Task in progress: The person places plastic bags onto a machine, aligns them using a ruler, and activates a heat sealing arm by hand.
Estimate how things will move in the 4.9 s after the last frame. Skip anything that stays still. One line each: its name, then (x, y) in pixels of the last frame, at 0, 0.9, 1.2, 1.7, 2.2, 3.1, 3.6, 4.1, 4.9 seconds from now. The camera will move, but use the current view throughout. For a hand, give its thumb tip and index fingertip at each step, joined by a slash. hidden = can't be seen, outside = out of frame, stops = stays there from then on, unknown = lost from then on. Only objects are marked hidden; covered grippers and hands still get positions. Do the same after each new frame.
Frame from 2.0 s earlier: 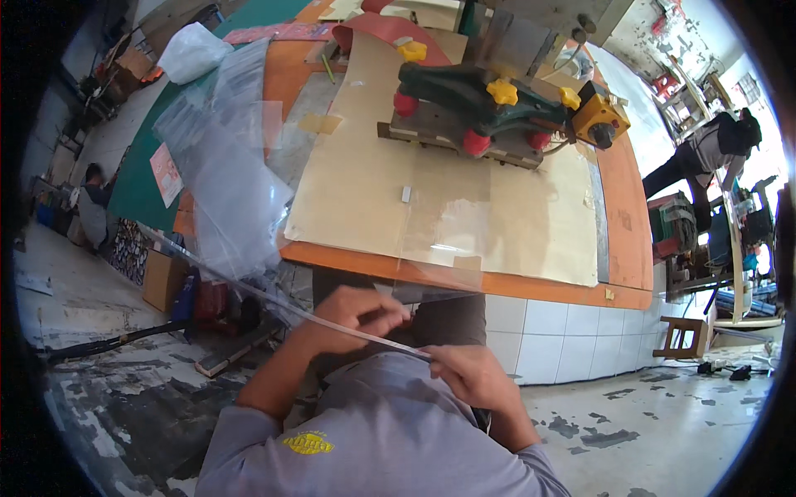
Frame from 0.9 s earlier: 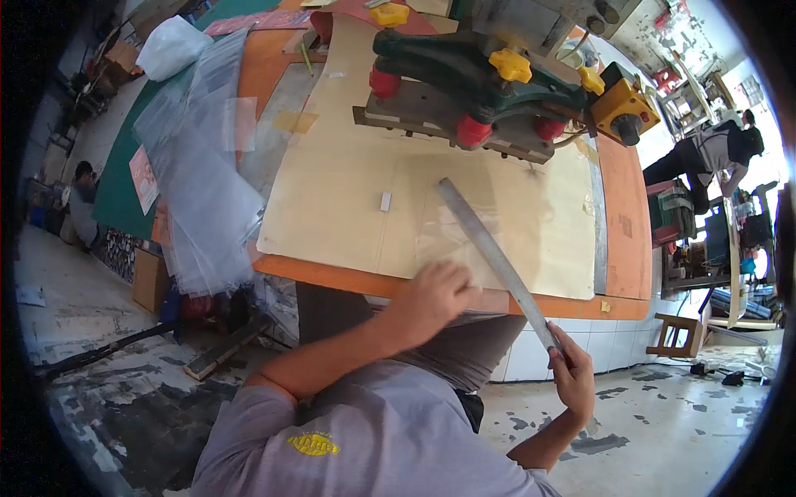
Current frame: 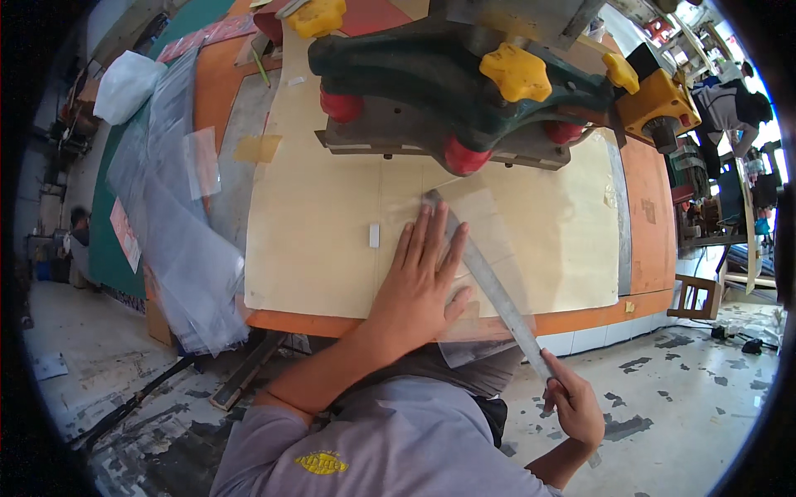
long steel ruler: (507, 311) (490, 325) (484, 316) (484, 319) stops
left hand: (469, 289)/(465, 221) (473, 295)/(453, 227) (469, 296)/(443, 223) stops
right hand: (553, 384)/(545, 349) (531, 412)/(527, 370) (531, 408)/(525, 366) stops

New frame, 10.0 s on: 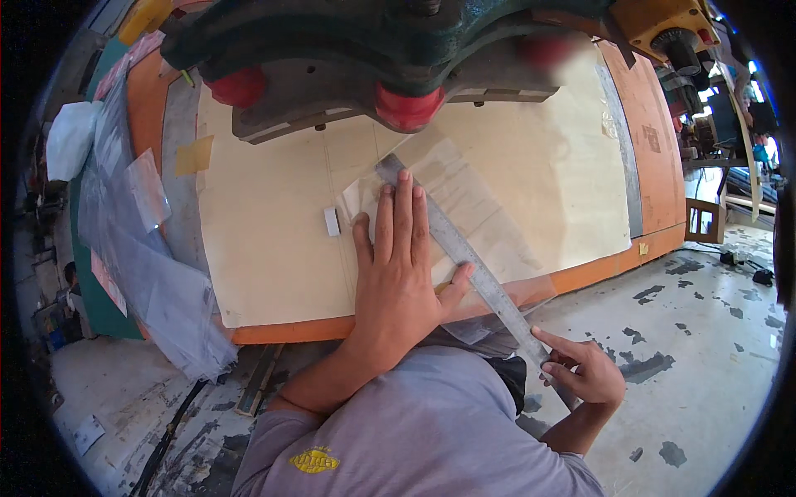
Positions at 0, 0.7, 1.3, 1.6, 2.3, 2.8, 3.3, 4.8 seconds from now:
long steel ruler: (488, 287) (492, 286) (495, 274) (498, 274) stops
clear plastic bag: (460, 240) (462, 241) (463, 234) (466, 230) (469, 223) stops
left hand: (463, 264)/(416, 183) (465, 262)/(416, 182) (470, 246)/(416, 176) (469, 237)/(415, 168) (471, 228)/(417, 161) (467, 228)/(413, 163) (462, 228)/(411, 161) (467, 232)/(414, 164)
right hand: (547, 366)/(536, 323) (550, 365)/(538, 320) (545, 351)/(538, 303) (528, 339)/(533, 280) (509, 310)/(525, 261) (621, 222)/(647, 203) (660, 133)/(665, 133) (666, 137)/(661, 147)

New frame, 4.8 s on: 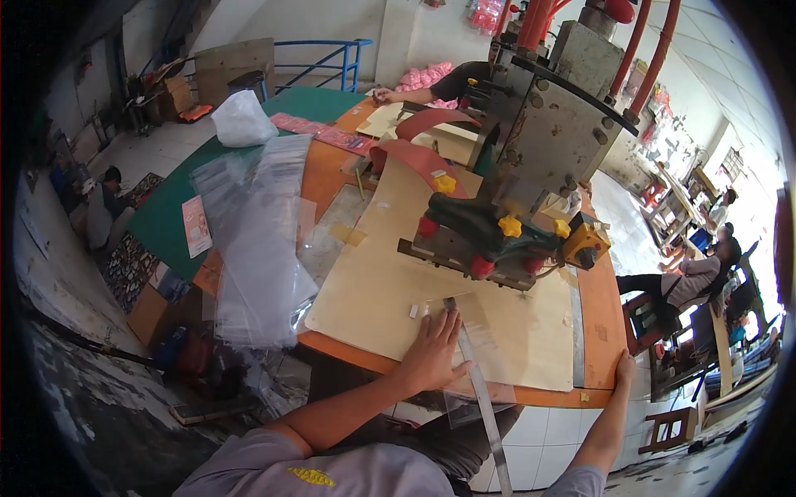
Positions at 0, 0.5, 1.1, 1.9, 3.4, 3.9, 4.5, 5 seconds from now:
right hand: (626, 343)/(623, 354) (625, 344)/(623, 354) (634, 347)/(640, 350) (627, 348)/(626, 358) (628, 347)/(627, 356) (630, 354)/(629, 362) stops

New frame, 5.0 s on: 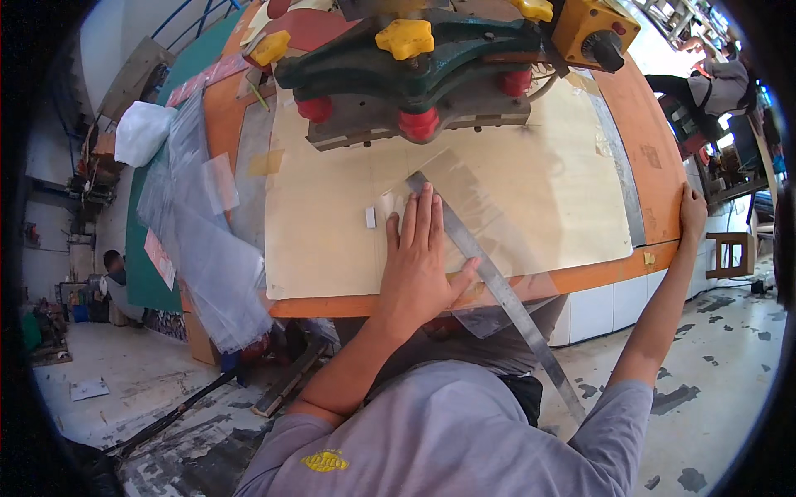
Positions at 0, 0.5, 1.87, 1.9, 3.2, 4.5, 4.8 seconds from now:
long steel ruler: (498, 286) (499, 290) (213, 266) (211, 262) (157, 246) stops
clear plastic bag: (470, 242) (472, 242) (479, 208) (485, 207) (475, 248) hidden hidden
left hand: (473, 258)/(432, 194) (470, 257)/(429, 193) (493, 238)/(471, 196) (489, 237)/(469, 195) (472, 265)/(455, 211) (357, 112)/(369, 100) (381, 94)/(390, 85)
right hand: (687, 178)/(688, 185) (673, 182)/(682, 175) (177, 256)/(165, 233) (169, 252)/(158, 233) (497, 228)/(500, 210) (632, 155)/(646, 137) (596, 241)/(606, 234)

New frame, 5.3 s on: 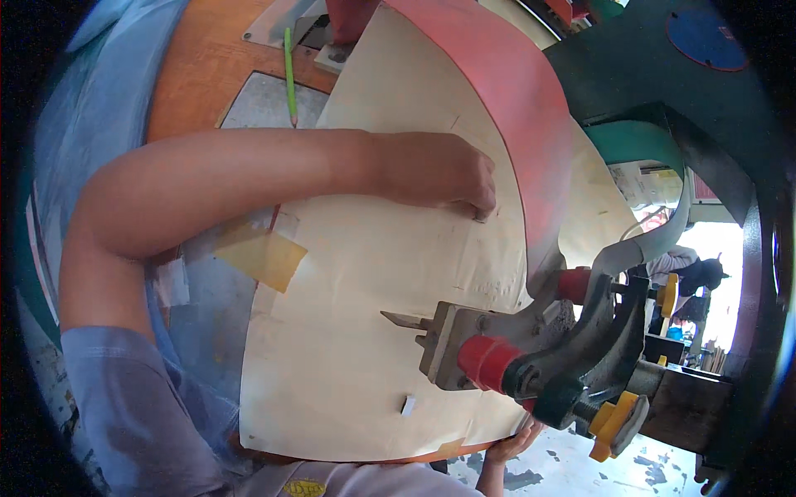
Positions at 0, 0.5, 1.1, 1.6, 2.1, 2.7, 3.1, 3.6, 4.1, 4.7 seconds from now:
left hand: (471, 212)/(472, 211) (482, 209)/(473, 201) (491, 208)/(486, 201) (490, 209)/(486, 200) (495, 209)/(491, 201) (492, 209)/(490, 201) (491, 215)/(490, 205) unknown
right hand: (530, 428)/(535, 408) (509, 433)/(529, 420) (519, 429)/(528, 415) (521, 429)/(524, 414) (525, 427)/(518, 412) (526, 431)/(519, 414) (527, 431)/(521, 414) stops

